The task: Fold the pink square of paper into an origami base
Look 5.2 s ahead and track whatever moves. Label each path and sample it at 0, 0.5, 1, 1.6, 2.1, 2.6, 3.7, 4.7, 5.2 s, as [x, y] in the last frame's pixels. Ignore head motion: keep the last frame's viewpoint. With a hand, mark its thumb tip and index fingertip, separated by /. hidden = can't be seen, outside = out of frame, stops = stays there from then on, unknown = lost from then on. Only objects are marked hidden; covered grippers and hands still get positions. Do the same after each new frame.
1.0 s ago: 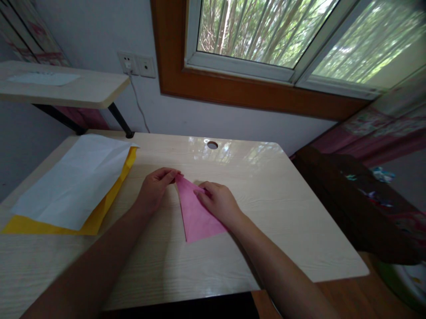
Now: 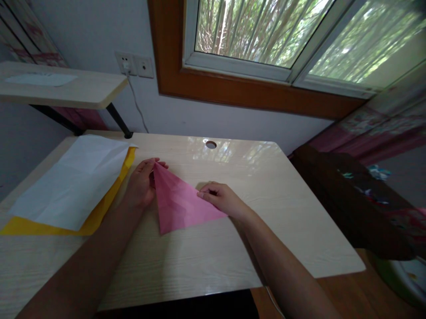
pink square of paper: [181, 202] [170, 192] [164, 183] [165, 181] [165, 181] [166, 182] [166, 178] stops
left hand: [157, 159]/[158, 160] [158, 161]/[157, 159] [146, 158]/[145, 154] [145, 158]/[144, 154] [145, 157]/[143, 153] [145, 158]/[144, 153] [142, 156]/[142, 152] [143, 157]/[142, 152] [146, 158]/[145, 155]
right hand: [199, 194]/[199, 198] [201, 195]/[204, 200] [211, 188]/[210, 194] [214, 186]/[213, 192] [216, 183]/[213, 190] [214, 183]/[213, 189] [218, 178]/[221, 173] [215, 178]/[218, 176] [205, 188]/[206, 177]

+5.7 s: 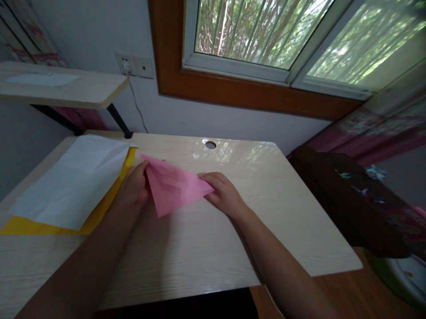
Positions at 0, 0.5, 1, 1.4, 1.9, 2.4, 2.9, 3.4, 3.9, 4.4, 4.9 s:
pink square of paper: [173, 185] [185, 175] [195, 164] [197, 175] [197, 176] [195, 180] [197, 182] [202, 189] [194, 190] [191, 192] [190, 193]
left hand: [151, 161]/[158, 159] [161, 160]/[169, 159] [179, 180]/[176, 171] [173, 179]/[175, 173] [165, 170]/[165, 169] [157, 162]/[158, 159] [153, 169]/[157, 163] [161, 169]/[159, 164] [170, 178]/[172, 176] [183, 199]/[188, 180] [184, 196]/[184, 176]
right hand: [204, 192]/[197, 178] [211, 178]/[210, 187] [217, 174]/[212, 177] [223, 170]/[221, 166] [226, 172]/[227, 172] [234, 173]/[236, 169] [240, 170]/[240, 167] [243, 172]/[244, 171] [216, 181]/[213, 173] [199, 202]/[196, 179] [198, 200]/[197, 179]

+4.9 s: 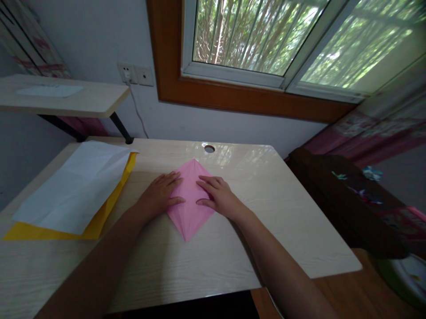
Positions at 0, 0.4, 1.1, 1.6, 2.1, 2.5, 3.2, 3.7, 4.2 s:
left hand: [184, 200]/[184, 179] [182, 198]/[184, 183] [178, 190]/[181, 189] [178, 189]/[180, 190] [180, 189]/[181, 191] [182, 189]/[183, 190] [181, 188]/[183, 189] [181, 186]/[182, 188] [177, 184]/[179, 184]
right hand: [198, 203]/[197, 182] [198, 203]/[196, 181] [198, 199]/[196, 185] [202, 192]/[199, 190] [203, 190]/[201, 191] [203, 189]/[202, 190] [204, 189]/[202, 191] [204, 188]/[202, 190] [204, 190]/[203, 183]

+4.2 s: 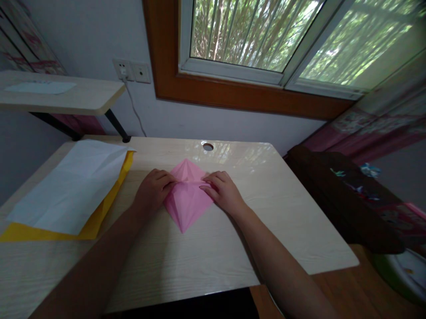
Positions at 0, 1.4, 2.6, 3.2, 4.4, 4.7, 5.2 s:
pink square of paper: [186, 193] [186, 167] [191, 180] [192, 181] [192, 186] [194, 191] [191, 195]
left hand: [175, 183]/[178, 183] [178, 180]/[164, 161] [162, 168]/[160, 164] [166, 174]/[164, 165] [170, 177]/[169, 175] [172, 182]/[172, 180] [177, 194]/[180, 179]
right hand: [202, 189]/[201, 181] [219, 175]/[217, 170] [214, 182]/[216, 167] [219, 180]/[219, 171] [215, 185]/[214, 175] [206, 191]/[204, 181] [200, 198]/[197, 181]

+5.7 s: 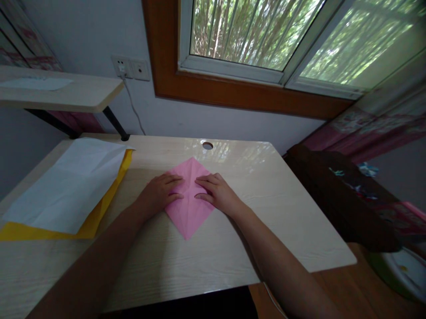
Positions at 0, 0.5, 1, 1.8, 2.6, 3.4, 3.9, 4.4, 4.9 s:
pink square of paper: [189, 195] [188, 195] [188, 194] [187, 193] [189, 179] [190, 181] [189, 188] [194, 190] [193, 192]
left hand: [181, 196]/[185, 181] [179, 194]/[182, 180] [176, 189]/[178, 190] [176, 183]/[178, 184] [170, 175]/[169, 176] [178, 182]/[177, 185] [169, 173]/[167, 163] [171, 186]/[169, 162] [168, 178]/[164, 159]
right hand: [196, 198]/[193, 183] [197, 198]/[194, 185] [199, 194]/[196, 189] [201, 190]/[198, 176] [209, 178]/[222, 156] [204, 187]/[212, 160] [210, 189]/[211, 163] [214, 182]/[216, 161] [218, 178]/[221, 160]

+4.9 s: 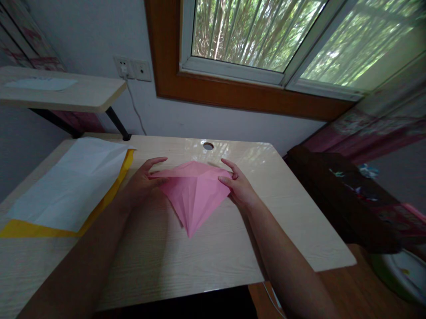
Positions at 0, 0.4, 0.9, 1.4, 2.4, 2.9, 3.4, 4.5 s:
pink square of paper: [194, 191] [192, 188] [191, 192] [186, 196] stops
left hand: [170, 178]/[166, 159] [172, 179]/[170, 172] [173, 181]/[170, 177] [169, 180]/[167, 176] [178, 199]/[183, 182] [179, 201]/[183, 180] [178, 200]/[182, 181] [177, 190]/[178, 191]
right hand: [219, 178]/[222, 160] [212, 183]/[211, 171] [205, 201]/[204, 172] [202, 208]/[200, 176] [197, 210]/[194, 182] [195, 210]/[193, 181] [196, 211]/[194, 182] [196, 203]/[192, 182]

